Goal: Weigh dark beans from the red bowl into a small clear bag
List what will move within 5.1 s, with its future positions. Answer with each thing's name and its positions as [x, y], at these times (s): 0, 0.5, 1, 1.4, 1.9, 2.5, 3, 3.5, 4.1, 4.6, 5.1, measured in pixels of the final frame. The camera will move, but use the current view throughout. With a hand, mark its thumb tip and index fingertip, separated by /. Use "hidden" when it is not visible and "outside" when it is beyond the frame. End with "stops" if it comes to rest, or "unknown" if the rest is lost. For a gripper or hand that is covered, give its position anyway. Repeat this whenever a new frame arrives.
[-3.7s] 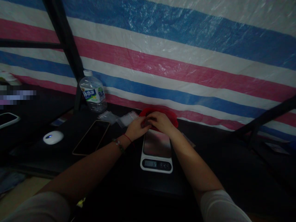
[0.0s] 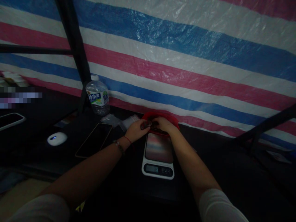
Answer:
right hand: [155, 126]/[151, 124] [156, 128]/[153, 122] [159, 125]/[155, 125] [153, 122]/[150, 120] [152, 125]/[146, 119] [160, 132]/[158, 127] [162, 127]/[158, 126] [155, 122]/[151, 121] [156, 121]/[151, 120] [158, 127]/[155, 125] [158, 126]/[155, 125]

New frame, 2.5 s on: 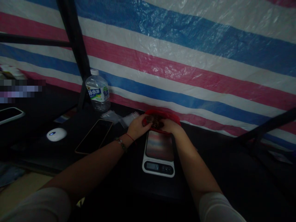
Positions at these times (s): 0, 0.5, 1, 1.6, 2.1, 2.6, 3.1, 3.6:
right hand: [160, 129]/[159, 124] [163, 124]/[158, 124] [156, 119]/[153, 118] [157, 118]/[152, 117] [159, 124]/[155, 122] [159, 124]/[156, 123] [159, 123]/[157, 122] [159, 120]/[156, 118]

